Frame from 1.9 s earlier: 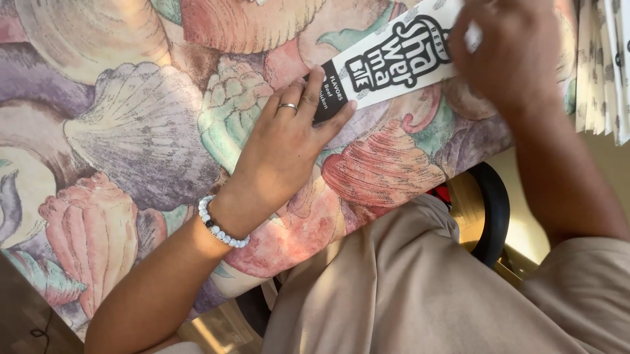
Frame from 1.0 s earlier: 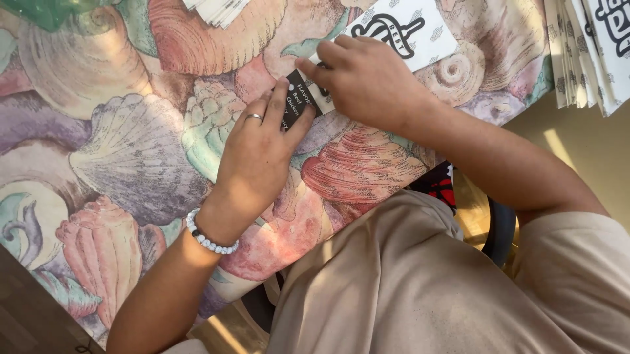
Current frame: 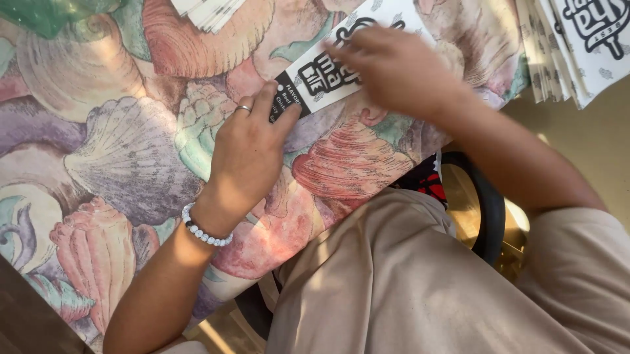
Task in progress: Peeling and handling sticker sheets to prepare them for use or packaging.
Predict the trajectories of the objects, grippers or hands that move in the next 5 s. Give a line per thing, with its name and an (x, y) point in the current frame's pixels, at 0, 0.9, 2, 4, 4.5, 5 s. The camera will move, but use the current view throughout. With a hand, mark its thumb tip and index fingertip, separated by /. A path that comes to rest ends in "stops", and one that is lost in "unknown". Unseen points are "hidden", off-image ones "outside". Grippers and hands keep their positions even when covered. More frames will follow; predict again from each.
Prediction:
folded shawarma paper wrapper: (346, 65) (358, 62) (587, 71) hidden outside outside
left hand: (269, 123)/(293, 104) (305, 69)/(304, 67) (413, 26)/(394, 36) outside outside outside
right hand: (368, 60)/(325, 42) (329, 61)/(326, 33) outside unknown

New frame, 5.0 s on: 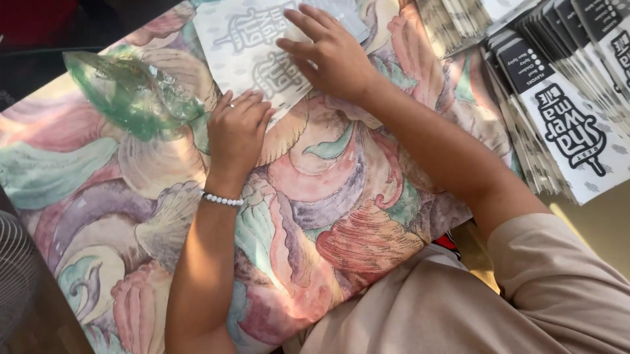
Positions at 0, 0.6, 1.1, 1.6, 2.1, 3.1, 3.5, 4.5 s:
printed shawarma wrapper sheet: (271, 49) (278, 45) (277, 48) (270, 52) (272, 55) (267, 73) (281, 60) (307, 103)
left hand: (272, 108)/(271, 105) (265, 108)/(234, 94) (261, 87)/(241, 82) (255, 86)/(226, 84) (256, 97)/(253, 102) (246, 97)/(243, 86) (247, 87)/(240, 103) (259, 163)/(257, 158)
right hand: (286, 60)/(273, 51) (279, 84)/(283, 83) (282, 70)/(286, 64) (271, 81)/(271, 78) (270, 92)/(271, 82) (273, 89)/(272, 78) (303, 62)/(298, 29) (347, 78)/(352, 69)

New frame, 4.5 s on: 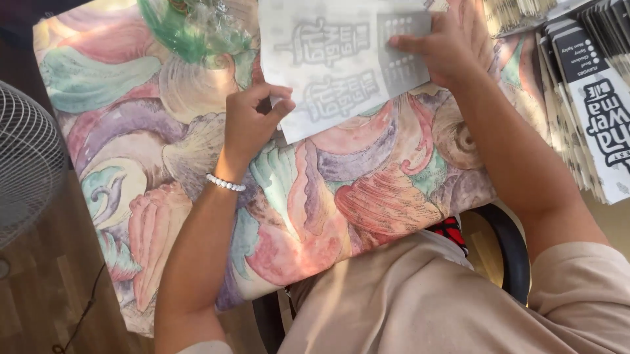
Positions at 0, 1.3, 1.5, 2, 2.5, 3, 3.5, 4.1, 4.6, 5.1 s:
printed shawarma wrapper sheet: (345, 65) (339, 57) (331, 51) (334, 57) (328, 55) (329, 56) (331, 62) (377, 153) (363, 149) (359, 149)
left hand: (295, 99)/(291, 99) (294, 89)/(286, 75) (285, 87)/(280, 75) (283, 85)/(284, 78) (280, 83)/(281, 73) (290, 86)/(288, 77) (289, 89)/(288, 80) (310, 176)/(288, 136) (289, 112)/(297, 103) (287, 112)/(292, 107)
right hand: (391, 42)/(397, 34) (397, 42)/(415, 15) (397, 44)/(416, 13) (398, 43)/(415, 21) (392, 52)/(413, 15) (388, 55)/(397, 27) unknown

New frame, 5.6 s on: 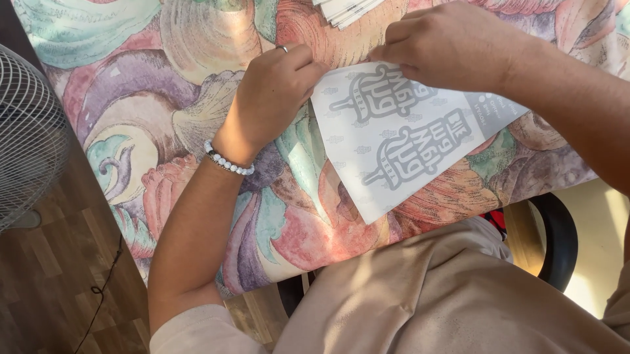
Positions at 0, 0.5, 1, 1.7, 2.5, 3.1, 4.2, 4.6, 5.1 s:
left hand: (316, 71)/(311, 83) (315, 75)/(323, 83) (315, 87)/(320, 78) (335, 91)/(346, 66) (337, 104)/(366, 58) (342, 101)/(362, 61) (332, 93)/(344, 60) (344, 97)/(357, 64) (349, 94)/(362, 65)
right hand: (404, 61)/(371, 60) (403, 65)/(365, 67) (398, 58)/(345, 68) (423, 53)/(410, 50) (478, 55)/(427, 44) (476, 62)/(413, 48) (436, 55)/(423, 54) (415, 71)/(412, 73) (488, 48)/(487, 53)

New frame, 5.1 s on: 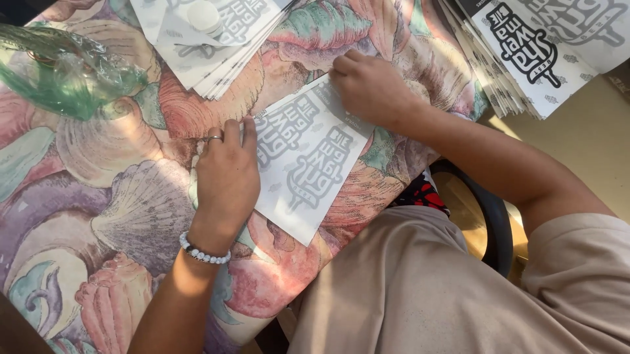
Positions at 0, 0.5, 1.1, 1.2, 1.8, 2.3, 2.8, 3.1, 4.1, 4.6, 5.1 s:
printed shawarma wrapper sheet: (305, 149) (301, 150) (306, 150) (305, 150) (304, 151) (303, 150) (303, 150) (309, 155) (309, 99) (272, 80) (354, 110)
left hand: (244, 150)/(246, 124) (237, 159)/(229, 129) (240, 164)/(237, 127) (238, 163)/(237, 128) (239, 161)/(243, 125) (242, 154)/(243, 120) (238, 161)/(241, 124) (243, 158)/(243, 123) (273, 114)/(259, 100) (242, 132)/(240, 119) (217, 199)/(249, 143)
right hand: (338, 79)/(341, 82) (308, 96)/(302, 104) (277, 117)/(280, 120) (328, 86)/(322, 96) (285, 116)/(285, 118) (282, 112)/(285, 115) (353, 73)/(347, 78) (264, 127)/(273, 126) (371, 50)/outside (324, 79)/(314, 63) (326, 61)/(319, 60)

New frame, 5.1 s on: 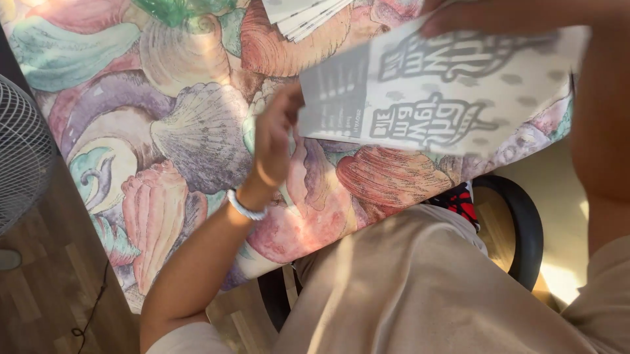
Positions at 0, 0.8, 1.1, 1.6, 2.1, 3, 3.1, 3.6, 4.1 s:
printed shawarma wrapper sheet: (428, 93) (387, 92) (392, 100) (400, 104) (399, 100) (399, 103) stops
left hand: (282, 131)/(319, 93) (304, 103)/(308, 95) (310, 107)/(313, 102) (323, 161)/(337, 149) (326, 150)/(329, 154) (344, 154)/(337, 141) (344, 154)/(336, 143) (341, 156)/(334, 149) (337, 150)/(331, 155)
right hand: (420, 32)/(411, 30) (363, 119)/(363, 117) (369, 168)/(361, 159) (376, 174)/(370, 165) (375, 144)/(367, 141) (375, 142)/(374, 125) (376, 142)/(377, 126) (376, 147)/(374, 140) (370, 147)/(372, 134)

